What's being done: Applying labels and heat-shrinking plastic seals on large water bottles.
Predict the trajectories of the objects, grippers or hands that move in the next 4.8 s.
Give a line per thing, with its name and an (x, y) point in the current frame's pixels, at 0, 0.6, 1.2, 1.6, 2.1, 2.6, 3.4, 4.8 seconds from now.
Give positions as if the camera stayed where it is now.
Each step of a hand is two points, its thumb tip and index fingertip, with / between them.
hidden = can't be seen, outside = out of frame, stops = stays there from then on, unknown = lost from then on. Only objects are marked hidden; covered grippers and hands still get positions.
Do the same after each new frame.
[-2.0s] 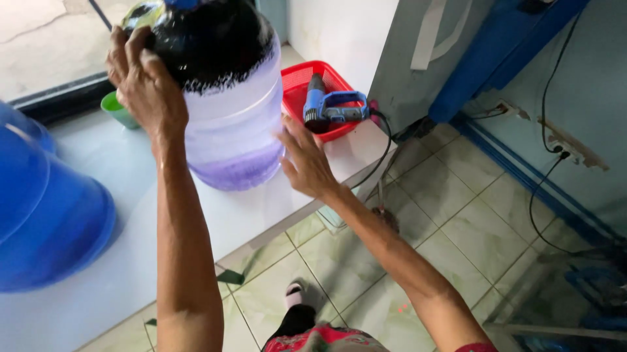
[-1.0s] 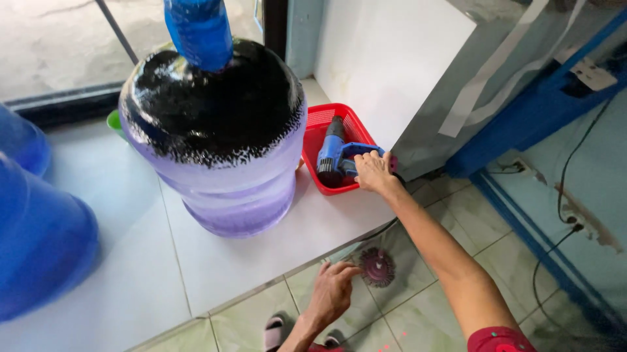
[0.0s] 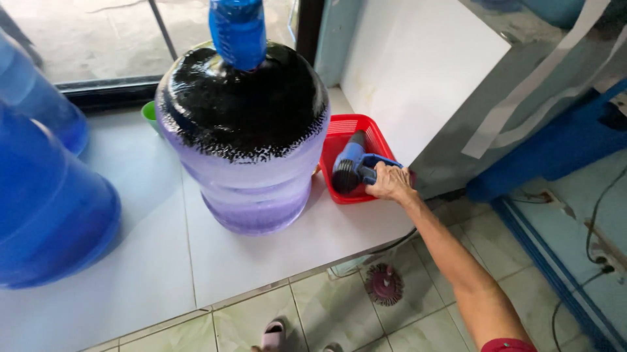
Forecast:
blue and black heat gun: (354, 166) (420, 155) (426, 187) (396, 216) (391, 237) (363, 206) (316, 162) (301, 175)
left hand: outside/(321, 348) (391, 223)/(384, 199) (425, 278)/(410, 233) (406, 324)/(381, 284) outside outside/(331, 351) (262, 321)/(211, 262) (261, 309)/(236, 265)
right hand: (370, 186)/(379, 169) (405, 189)/(411, 188) (443, 240)/(417, 208) (415, 286)/(392, 240) outside/(370, 301) (383, 340)/(338, 294) (329, 262)/(322, 216) (279, 288)/(266, 248)

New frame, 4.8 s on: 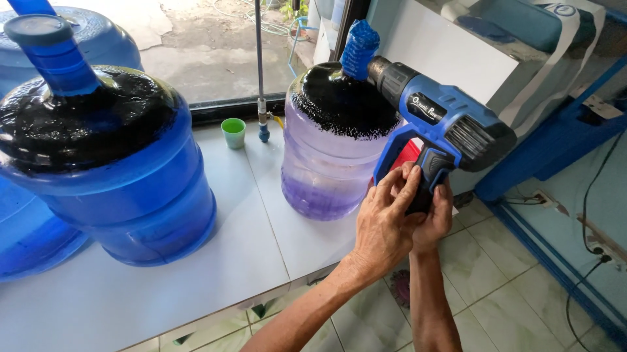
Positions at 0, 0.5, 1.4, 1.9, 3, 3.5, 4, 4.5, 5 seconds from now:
blue and black heat gun: (438, 121) (435, 118) (435, 112) (463, 105) (504, 30) (552, 75) (508, 71) (509, 34) (497, 36)
left hand: (414, 217)/(416, 171) (411, 216)/(414, 170) (416, 207)/(418, 164) (451, 215)/(445, 161) (513, 154)/(489, 93) (546, 200)/(534, 150) (498, 185)/(491, 138) (502, 155)/(491, 106) (496, 157)/(483, 107)
right hand: (441, 189)/(420, 170) (440, 186)/(418, 168) (441, 180)/(421, 147) (476, 177)/(438, 176) (540, 101)/(496, 91) (608, 146)/(556, 153) (544, 143)/(500, 130) (552, 98)/(505, 85) (544, 96)/(496, 90)

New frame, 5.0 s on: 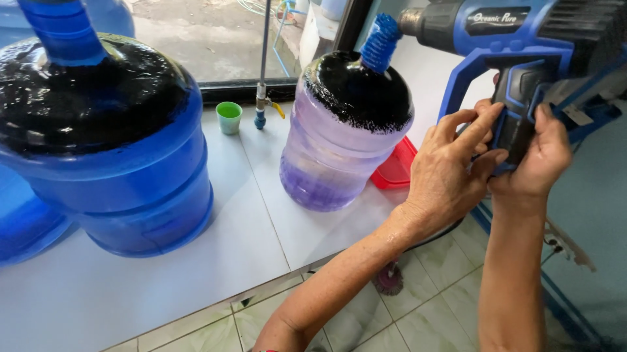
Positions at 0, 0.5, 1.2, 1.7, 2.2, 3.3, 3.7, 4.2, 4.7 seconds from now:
blue and black heat gun: (514, 44) (492, 90) (523, 70) (504, 58) (515, 68) (321, 88) (314, 88) (318, 101) (456, 77)
left hand: (501, 159)/(496, 112) (489, 201)/(481, 148) (521, 164)/(522, 123) (511, 142)/(507, 108) (531, 158)/(528, 120) (346, 204)/(323, 144) (327, 194)/(323, 147) (318, 217)/(320, 161) (411, 215)/(416, 146)
right hand: (548, 106)/(505, 96) (526, 153)/(481, 127) (541, 126)/(503, 103) (520, 105)/(485, 88) (538, 116)/(495, 96) (335, 145)/(350, 105) (316, 147)/(343, 104) (313, 168)/(342, 128) (457, 148)/(436, 139)

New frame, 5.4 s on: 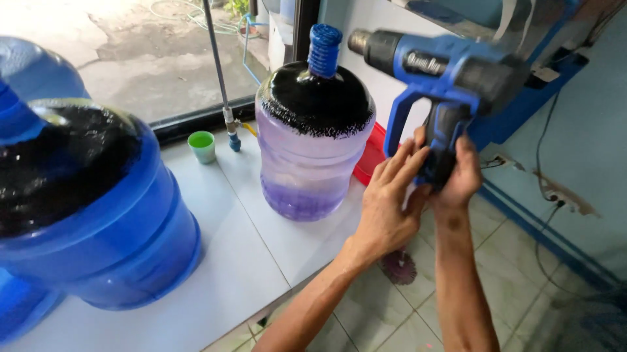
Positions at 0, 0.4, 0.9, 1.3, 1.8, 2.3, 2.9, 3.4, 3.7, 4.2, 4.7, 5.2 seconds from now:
blue and black heat gun: (441, 78) (426, 103) (429, 115) (412, 140) (406, 141) (394, 144) (397, 146) (403, 146) stops
left hand: (425, 194)/(427, 148) (411, 183)/(409, 154) (428, 180)/(422, 148) (407, 110)/(399, 90) (329, 44)/(293, 6) (342, 60)/(316, 42) (348, 41)/(335, 29) (333, 71)/(313, 46) (328, 65)/(320, 56) (343, 72)/(317, 66) (337, 85)/(310, 65) (278, 196)/(259, 181)
right hand: (467, 138)/(424, 142) (437, 151)/(421, 141) (430, 149)/(428, 139) (412, 161)/(406, 162) (408, 157)/(401, 160) (397, 150)/(395, 166) (412, 142)/(417, 149) (319, 40)/(320, 18) (313, 45)/(315, 34) (317, 48)/(323, 30) (321, 48)/(329, 20) (371, 114)/(373, 92)

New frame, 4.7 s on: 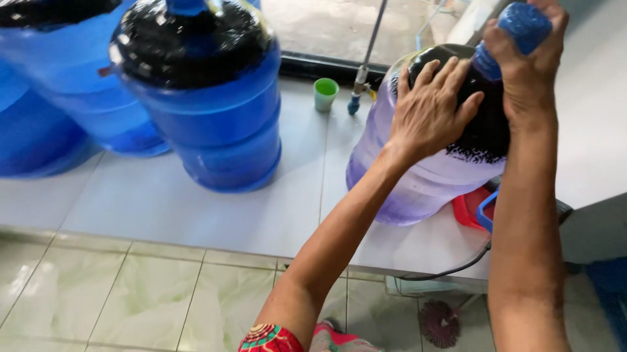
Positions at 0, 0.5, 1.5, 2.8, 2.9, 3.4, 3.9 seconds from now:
blue and black heat gun: (500, 207) (500, 207) (500, 207) (500, 207) (500, 207) (500, 207) (575, 237)
left hand: (480, 98)/(462, 60) (344, 180)/(336, 155) (337, 187)/(346, 170) (376, 173)/(388, 147) (397, 171)/(408, 141) (475, 259)/(506, 250) (496, 240)/(499, 226)
right hand: (490, 43)/(528, 10) (501, 156)/(525, 131) (491, 48)/(570, 6) (591, 89)/(584, 56) (582, 127)/(577, 100) (548, 269)/(544, 267) (520, 234)/(509, 241)

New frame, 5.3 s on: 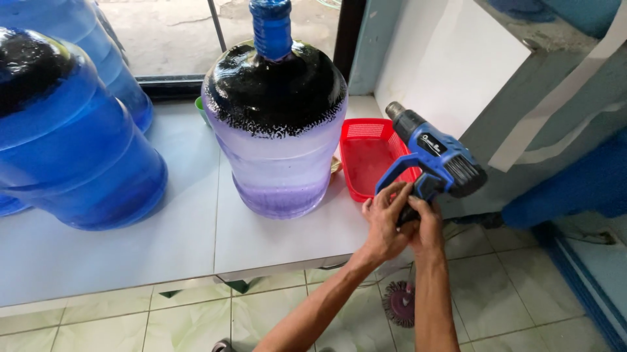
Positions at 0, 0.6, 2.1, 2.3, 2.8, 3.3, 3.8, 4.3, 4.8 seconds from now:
blue and black heat gun: (435, 158) (427, 157) (256, 138) (255, 135) (249, 134) (264, 126) (255, 126) (262, 127) (313, 129)
left hand: (415, 225)/(410, 185) (405, 247)/(391, 195) (246, 268)/(218, 202) (244, 267)/(213, 200) (243, 262)/(211, 198) (243, 250)/(219, 189) (238, 249)/(208, 189) (241, 250)/(220, 189) (292, 243)/(274, 184)
right hand: (413, 199)/(408, 193) (425, 220)/(404, 195) (276, 239)/(280, 183) (283, 233)/(285, 186) (273, 228)/(274, 184) (295, 215)/(296, 181) (292, 210)/(298, 177) (294, 213)/(300, 179) (332, 211)/(336, 173)

